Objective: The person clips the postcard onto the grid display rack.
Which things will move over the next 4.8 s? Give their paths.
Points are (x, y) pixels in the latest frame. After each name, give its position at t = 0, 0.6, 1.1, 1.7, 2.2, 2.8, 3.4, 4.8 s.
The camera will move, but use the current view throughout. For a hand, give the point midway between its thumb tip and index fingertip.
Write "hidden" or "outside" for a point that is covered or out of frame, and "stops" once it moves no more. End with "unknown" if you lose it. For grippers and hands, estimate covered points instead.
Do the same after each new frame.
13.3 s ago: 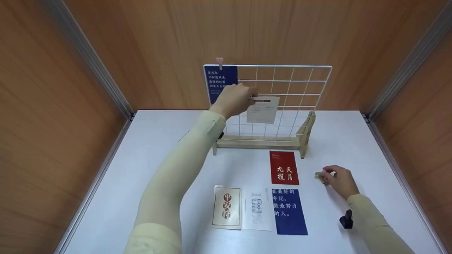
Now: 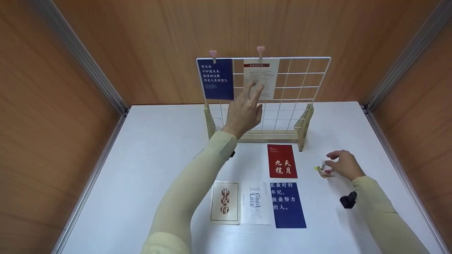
left hand: (259, 94) (270, 127) (275, 146) (274, 156) (275, 157) (277, 157) (279, 157) (278, 144)
right hand: (323, 160) (323, 163) (317, 165) (313, 168) (312, 169) (313, 169) (311, 172) (315, 166)

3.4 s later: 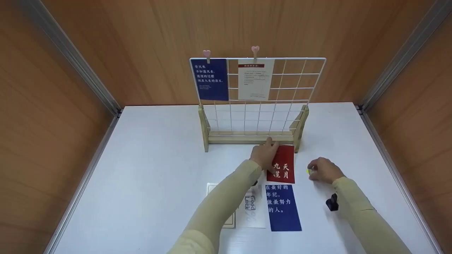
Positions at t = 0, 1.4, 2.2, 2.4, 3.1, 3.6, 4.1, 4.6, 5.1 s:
red postcard with Chinese characters: (281, 164) (282, 163) (284, 160) (287, 154) (292, 127) (296, 105) (299, 93) (299, 85) (301, 80)
left hand: (274, 158) (274, 145) (278, 146) (281, 144) (285, 117) (287, 96) (289, 82) (289, 68) (290, 59)

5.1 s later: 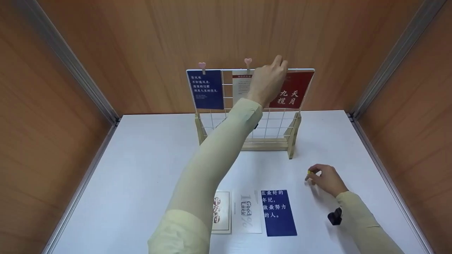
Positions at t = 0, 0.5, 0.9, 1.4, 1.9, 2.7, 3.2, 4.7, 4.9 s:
wooden clip with yellow decoration: (309, 174) (302, 167) (302, 162) (306, 134) (313, 101) (307, 72) (302, 69) (298, 69) (298, 70)
right hand: (306, 173) (299, 167) (298, 163) (302, 136) (308, 105) (303, 71) (301, 67) (298, 64) (297, 63)

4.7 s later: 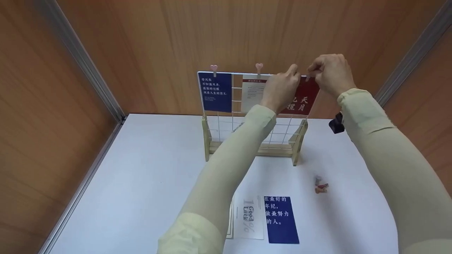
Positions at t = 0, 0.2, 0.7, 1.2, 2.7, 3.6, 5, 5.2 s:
left hand: (294, 79) (294, 79) (294, 78) (293, 78) (286, 85) (258, 115) (221, 156) (220, 166)
right hand: (309, 71) (308, 70) (306, 70) (306, 71) (319, 80) (319, 115) (311, 164) (312, 169)

